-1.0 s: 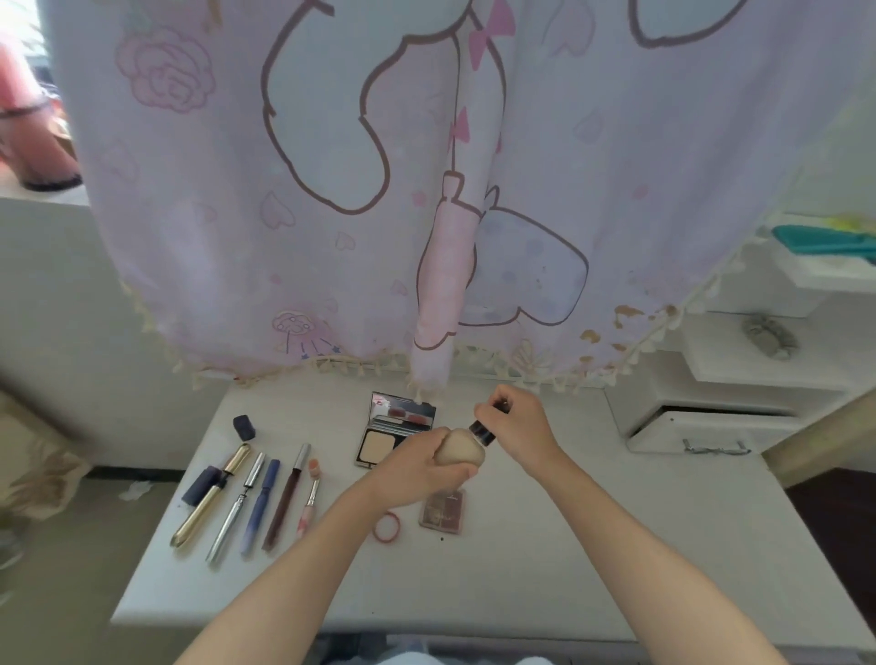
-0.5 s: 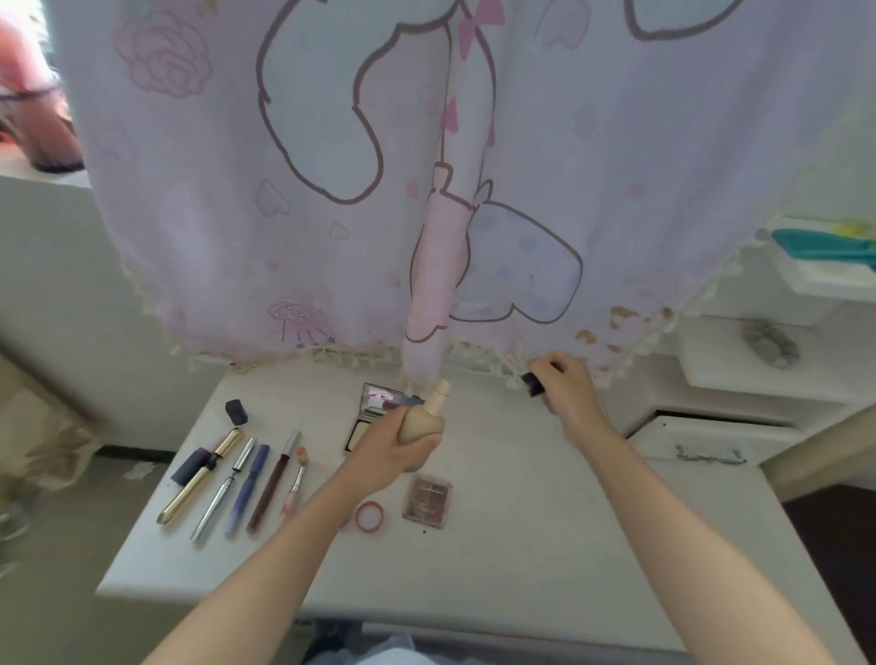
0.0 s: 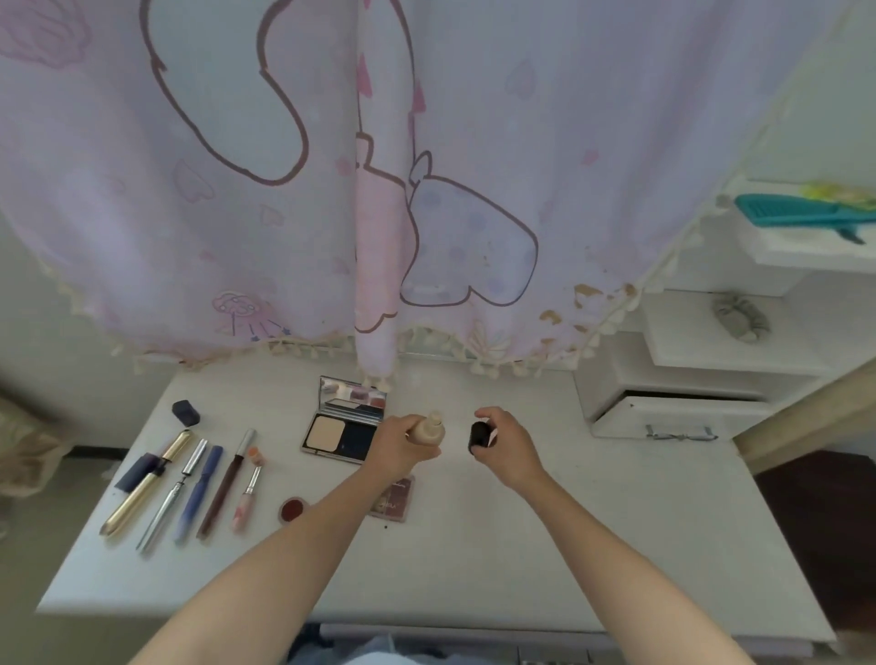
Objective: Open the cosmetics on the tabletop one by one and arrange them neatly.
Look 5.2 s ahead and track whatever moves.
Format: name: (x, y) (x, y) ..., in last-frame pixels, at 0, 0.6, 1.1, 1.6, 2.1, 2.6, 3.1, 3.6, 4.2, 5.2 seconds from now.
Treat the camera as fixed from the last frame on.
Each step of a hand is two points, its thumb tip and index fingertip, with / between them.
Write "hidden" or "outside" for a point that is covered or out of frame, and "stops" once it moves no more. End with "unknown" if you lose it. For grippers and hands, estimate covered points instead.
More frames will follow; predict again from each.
black bottle cap: (480, 435) (464, 442) stops
small eyeshadow palette with clear lid: (391, 499) (391, 499) (392, 496) (396, 485) (423, 472) (449, 495) (441, 497) (464, 526) (421, 524) (413, 514)
left hand: (441, 450)/(434, 431) (438, 435)/(430, 422) (373, 472)/(370, 451) (344, 488)/(338, 456) (458, 515)/(417, 450) (484, 538)/(447, 471) (461, 531)/(418, 471) (454, 546)/(436, 506) (422, 538)/(394, 519) (413, 560)/(391, 544)
right hand: (474, 448)/(475, 417) (466, 450)/(462, 433) (403, 499)/(416, 463) (383, 503)/(395, 462) (417, 490)/(425, 464) (454, 491)/(451, 479) (453, 478)/(451, 473) (484, 484)/(480, 499) (438, 470)/(436, 490) (422, 455)/(423, 469)

